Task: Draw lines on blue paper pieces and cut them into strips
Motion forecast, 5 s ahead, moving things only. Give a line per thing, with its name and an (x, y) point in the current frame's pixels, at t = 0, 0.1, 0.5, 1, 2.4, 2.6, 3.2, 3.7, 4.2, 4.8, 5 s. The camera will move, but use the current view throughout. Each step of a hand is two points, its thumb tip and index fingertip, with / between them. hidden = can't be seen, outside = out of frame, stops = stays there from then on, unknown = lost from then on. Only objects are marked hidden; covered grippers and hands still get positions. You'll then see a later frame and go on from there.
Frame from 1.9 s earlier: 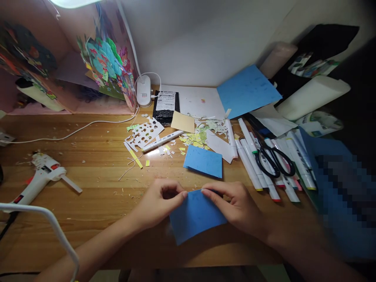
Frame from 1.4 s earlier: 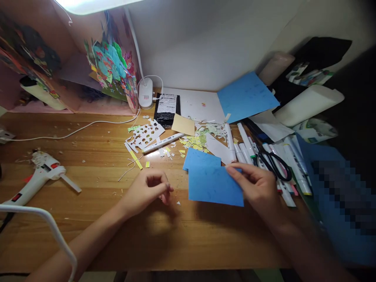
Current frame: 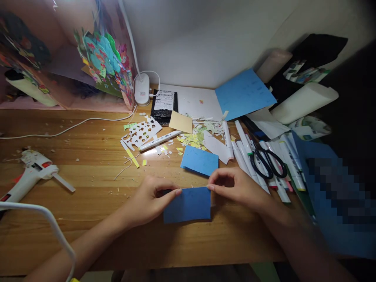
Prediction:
blue paper piece: (188, 204) (188, 205) (189, 204) (191, 209) (183, 195) (183, 195) (185, 185) (198, 189) (195, 191) (199, 193) (199, 194)
left hand: (182, 191)/(182, 202) (181, 192)/(181, 203) (179, 187)/(179, 196) (182, 192)/(174, 198) (172, 180)/(173, 184) (172, 179)/(173, 183) (172, 171)/(172, 178) (193, 219)/(193, 172) (173, 186)/(178, 158) (184, 191)/(189, 172) (184, 190)/(189, 172)
right hand: (205, 185)/(209, 189) (208, 186)/(211, 190) (205, 183)/(199, 181) (198, 195)/(190, 196) (205, 185)/(208, 188) (207, 184)/(208, 187) (202, 184)/(200, 183) (202, 187)/(205, 190) (204, 172)/(203, 170) (204, 169)/(200, 168) (204, 172)/(201, 172)

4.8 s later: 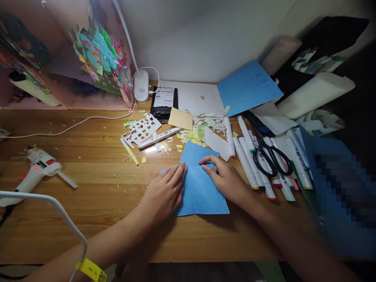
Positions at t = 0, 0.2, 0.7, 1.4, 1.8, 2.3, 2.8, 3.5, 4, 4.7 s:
blue paper piece: (199, 190) (198, 192) (201, 185) (203, 183) (201, 174) (198, 173) (226, 158) (183, 189) (185, 176) (197, 156)
blue paper half: hidden hidden hidden hidden hidden hidden (173, 169) (166, 171) (177, 170) (189, 160)
left hand: (183, 188)/(188, 169) (183, 188)/(188, 169) (181, 190)/(188, 169) (185, 195)/(186, 168) (185, 194)/(188, 168) (184, 193)/(182, 168) (181, 186)/(181, 165) (174, 171)/(174, 174) (173, 176)/(178, 172) (175, 171)/(173, 152)
right hand: (204, 166)/(200, 166) (204, 170)/(201, 169) (204, 169)/(203, 158) (206, 167)/(205, 156) (207, 171)/(206, 150) (204, 170)/(205, 157) (229, 157)/(227, 151) (191, 183)/(198, 184) (196, 185)/(196, 178) (204, 165)/(214, 154)

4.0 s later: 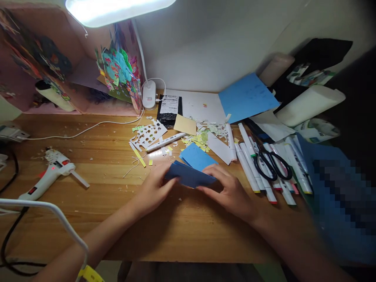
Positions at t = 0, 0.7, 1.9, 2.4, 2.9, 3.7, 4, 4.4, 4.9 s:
blue paper piece: (192, 176) (202, 158) (212, 149) stops
blue paper piece: (197, 157) hidden (188, 183) (193, 174) (191, 183) (192, 184) (192, 186) (194, 181) (193, 178)
blue paper half: (183, 172) (194, 162) hidden hidden hidden hidden hidden hidden hidden
left hand: (180, 177)/(184, 173) (182, 173)/(179, 155) (192, 192)/(187, 174) (174, 178)/(177, 160) (170, 185)/(183, 169) (173, 182)/(182, 166) (174, 183)/(182, 166) (176, 183)/(182, 166) (181, 188)/(182, 167)
right hand: (201, 186)/(200, 180) (208, 168)/(217, 158) (189, 214)/(192, 169) (212, 170)/(209, 164) (200, 176)/(202, 161) (202, 180)/(197, 166) (200, 183)/(194, 178) (205, 177)/(198, 177) (201, 178)/(194, 175)

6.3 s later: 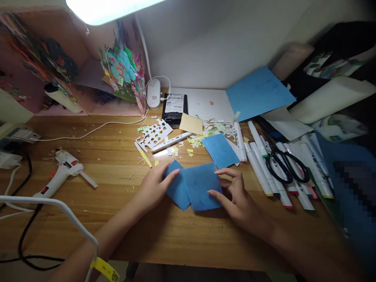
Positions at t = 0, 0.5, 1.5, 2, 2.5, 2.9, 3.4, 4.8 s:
blue paper piece: (221, 150) (221, 150) (218, 150) (208, 161) (200, 182) (201, 188) (230, 87) (231, 100)
blue paper piece: (203, 186) (201, 186) (217, 153) (207, 161) (200, 184) (201, 189) (250, 85) (203, 182)
blue paper half: (177, 186) (202, 176) hidden hidden hidden hidden hidden hidden
left hand: (179, 169)/(176, 175) (190, 182)/(192, 180) (188, 177)/(189, 169) (193, 187)/(193, 170) (198, 193)/(200, 178) (200, 190)/(203, 190) (183, 175)/(183, 173) (166, 158)/(173, 152)
right hand: (211, 190)/(214, 175) (212, 187)/(219, 167) (222, 160)/(231, 143) (221, 164)/(217, 163) (203, 195)/(203, 166) (205, 192)/(202, 182) (252, 87)/(264, 86) (216, 176)/(219, 157)

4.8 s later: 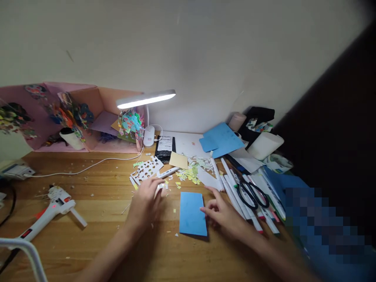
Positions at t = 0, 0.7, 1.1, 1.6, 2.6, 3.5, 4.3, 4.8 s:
white marker with green end: (167, 173) (156, 166) (217, 212) (256, 182) (190, 183) (293, 236) hidden hidden
black scissors: (250, 190) (250, 190) (250, 190) (250, 190) (170, 186) (177, 147) stops
left hand: (161, 190)/(167, 184) (146, 178)/(148, 186) (203, 230)/(203, 229) unknown
right hand: (202, 206)/(204, 189) (233, 198)/(232, 194) (224, 216)/(214, 212) (255, 188)/(259, 190) (179, 192)/(178, 188) (276, 231)/(270, 235) (261, 192)/(257, 184) (267, 194)/(265, 190)

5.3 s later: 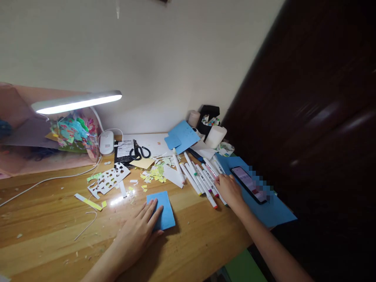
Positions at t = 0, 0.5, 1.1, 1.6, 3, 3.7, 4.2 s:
white marker with red cap: (207, 193) (207, 193) (207, 193) (207, 193) (204, 195) (201, 185) (195, 185)
left hand: (163, 229)/(164, 208) (162, 228)/(159, 232) (160, 227)/(160, 224) (159, 226)/(161, 224) (159, 223)/(161, 222) (156, 220)/(161, 219) (156, 221)/(160, 221)
right hand: (216, 180)/(217, 182) (212, 178)/(214, 179) (206, 180)/(206, 176) (202, 180)/(203, 181) (200, 186)/(198, 181) (199, 176)/(201, 177) (191, 174)/(190, 174)

